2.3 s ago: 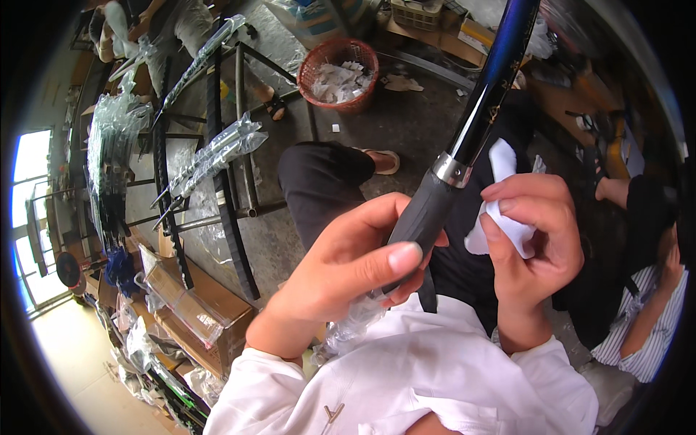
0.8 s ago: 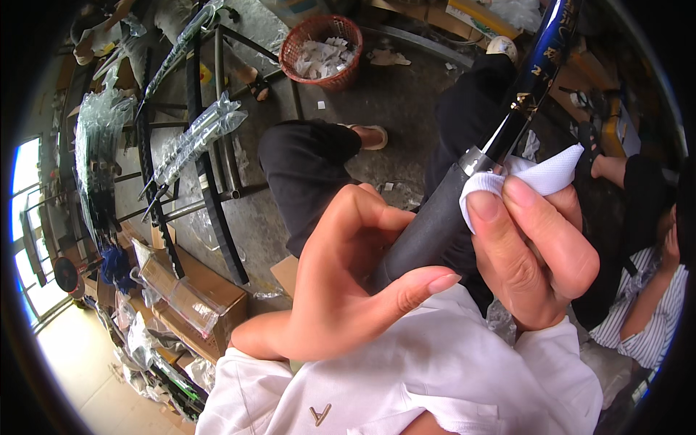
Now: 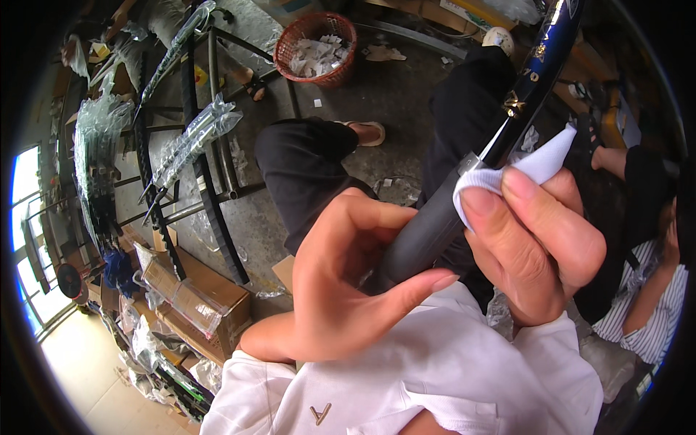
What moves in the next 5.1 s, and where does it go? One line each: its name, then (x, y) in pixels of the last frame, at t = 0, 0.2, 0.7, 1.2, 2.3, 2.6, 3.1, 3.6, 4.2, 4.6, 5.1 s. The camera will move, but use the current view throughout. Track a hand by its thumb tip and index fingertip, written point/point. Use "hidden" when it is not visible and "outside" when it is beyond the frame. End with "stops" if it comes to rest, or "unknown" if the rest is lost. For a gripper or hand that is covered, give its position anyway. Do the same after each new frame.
blue and black fishing rod: (517, 109) (537, 143) (524, 132) (489, 113) (523, 148) (531, 132) (538, 147) (534, 141) (523, 141) (516, 128) (524, 151)
small white cloth: (511, 174) (532, 196) (516, 193) (504, 167) (454, 260) (468, 243) (461, 250) (466, 243) (473, 158) (519, 190) (509, 205)
left hand: (446, 286)/(419, 225) (432, 314)/(434, 238) (431, 305)/(421, 232) (371, 243)/(431, 247) (397, 293)/(413, 210) (399, 274)/(395, 242) (403, 271)/(402, 239) (413, 280)/(411, 236) (406, 279)/(411, 225) (422, 297)/(394, 230) (396, 284)/(406, 266)
right hand: (470, 189)/(477, 192) (483, 212)/(493, 215) (473, 205)/(478, 205) (474, 189)/(482, 181) (484, 229)/(422, 162) (475, 214)/(448, 158) (483, 219)/(459, 163) (492, 222)/(458, 178) (501, 205)/(495, 179) (499, 216)/(513, 208) (462, 228)/(473, 214)

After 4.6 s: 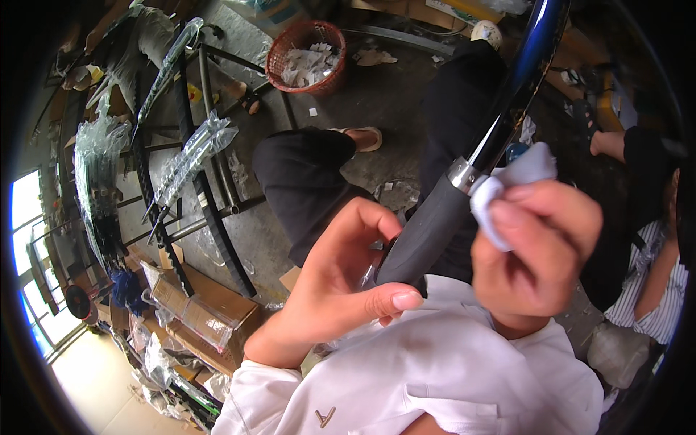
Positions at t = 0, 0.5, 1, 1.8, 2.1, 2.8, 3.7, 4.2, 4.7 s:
blue and black fishing rod: (502, 122) (513, 144) (511, 158) (518, 156) (520, 153) (480, 128) (498, 136) (505, 140) (494, 132)
small white cloth: (509, 185) (500, 201) (463, 171) (504, 216) (516, 216) (501, 168) (460, 254) (451, 175) (507, 192)
left hand: (419, 301)/(389, 236) (392, 290)/(404, 270) (365, 260)/(435, 292) (376, 286)/(418, 267) (379, 283)/(421, 264) (406, 275)/(404, 237) (387, 278)/(406, 245) (380, 276)/(422, 246) (417, 281)/(405, 236)
right hand: (492, 213)/(503, 205) (455, 228)/(463, 215) (459, 198)/(469, 180) (486, 210)/(520, 203) (497, 218)/(516, 197) (474, 219)/(494, 203) (469, 227)/(421, 192) (487, 193)/(480, 171) (488, 217)/(517, 199)

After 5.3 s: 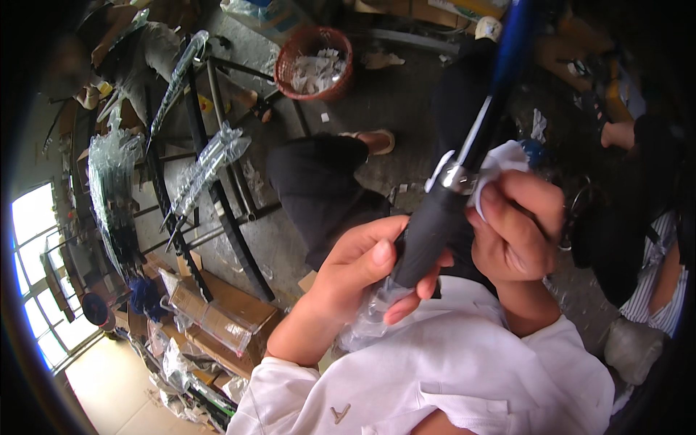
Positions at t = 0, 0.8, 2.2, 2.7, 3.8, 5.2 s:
blue and black fishing rod: (484, 125) (374, 39) (359, 30) (403, 46) (458, 88) (453, 104)
small white cloth: (498, 165) outside (446, 13) (396, 174) hidden hidden
small metal razor blade: hidden hidden outside (433, 175) (439, 205) (443, 202)
left hand: (378, 249)/(436, 261) (330, 160)/(369, 159) (321, 168)/(356, 149) (336, 227)/(374, 191) (382, 285)/(416, 227) (370, 256)/(428, 234)

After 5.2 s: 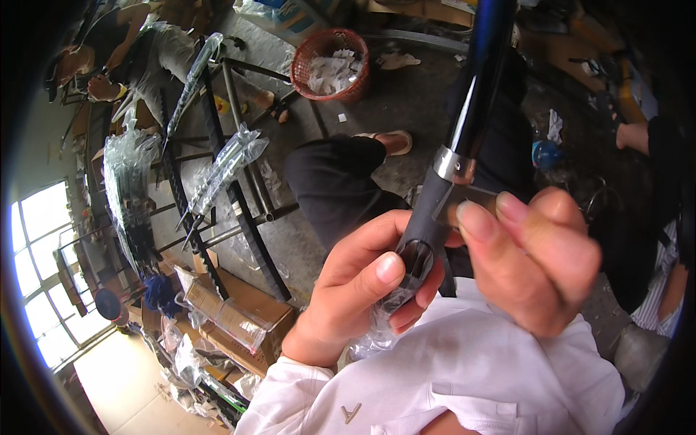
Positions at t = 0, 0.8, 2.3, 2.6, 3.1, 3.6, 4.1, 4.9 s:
blue and black fishing rod: (476, 107) (510, 134) (502, 127) (498, 126) (490, 123) (529, 166) (506, 164) (406, 96)
small white cloth: hidden (521, 217) (535, 217) (533, 216) (503, 202) (528, 241) (525, 240) (546, 116)
small metal razor blade: (465, 207) (502, 244) (488, 231) (484, 226) (482, 219) (566, 187) (556, 182) (519, 31)
left hand: (391, 260)/(449, 237) (384, 263)/(467, 262) (409, 285)/(451, 231) (421, 285)/(441, 222) (412, 257)/(449, 234) (447, 245)/(467, 262) (439, 225)/(460, 266) (377, 210)/(384, 190)
right hand: (489, 204)/(481, 214) (497, 223)/(513, 255) (496, 224)/(505, 246) (499, 221)/(498, 238) (498, 221)/(502, 223) (558, 198)/(564, 181) (541, 204)/(560, 178) (525, 44)/(538, 37)

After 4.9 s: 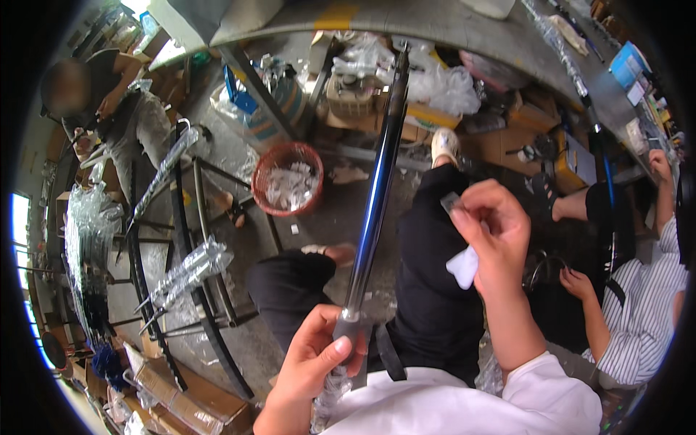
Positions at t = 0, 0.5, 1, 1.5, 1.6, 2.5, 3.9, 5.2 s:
blue and black fishing rod: (364, 256) (334, 238) (351, 221) (385, 230) (394, 245) (452, 287) (437, 300) (449, 299)
small white cloth: (463, 266) (429, 244) (397, 223) (409, 311) (415, 312) (447, 326) (427, 295) (419, 367)
left hand: (346, 339)/(348, 322) (326, 328)/(320, 307) (338, 313)/(333, 290) (392, 332)/(367, 289) (392, 350)/(371, 303) (413, 371)/(396, 349) (371, 376)/(391, 358) (412, 380)/(391, 348)
right hand: (455, 213)/(465, 207) (427, 11)/outside (414, 207)/(410, 190) (423, 311)/(425, 294) (436, 306)/(443, 297) (425, 356)/(426, 342) (422, 329)/(424, 327) (420, 354)/(395, 340)

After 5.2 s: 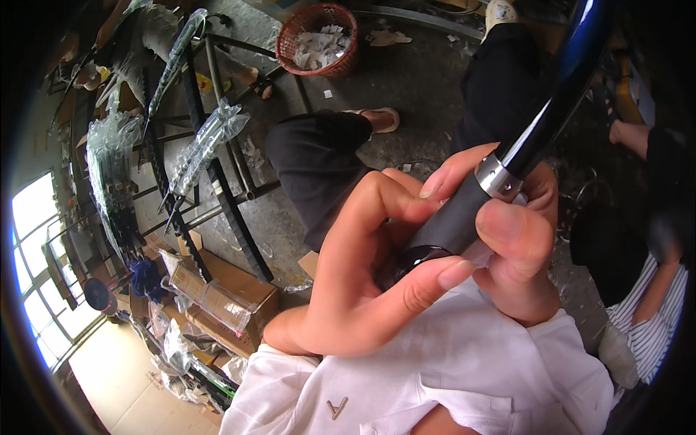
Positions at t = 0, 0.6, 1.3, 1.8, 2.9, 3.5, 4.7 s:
blue and black fishing rod: (538, 125) (522, 92) (410, 75) (255, 41) outside outside outside
small white cloth: (478, 250) (488, 225) (535, 153) (563, 170) hidden hidden (442, 68)
left hand: (461, 274)/(432, 210) (465, 253)/(440, 198) (395, 202)/(388, 133) (305, 192)/(287, 130) (344, 105)/(289, 54) (396, 50)/(332, 11) (303, 217)/(331, 149)
right hand: (491, 220)/(439, 194) (510, 159)/(450, 152) (561, 148)/(546, 134) (563, 166)/(564, 167) (558, 149)/(553, 154) (552, 159)/(549, 164) (455, 63)/(481, 56)

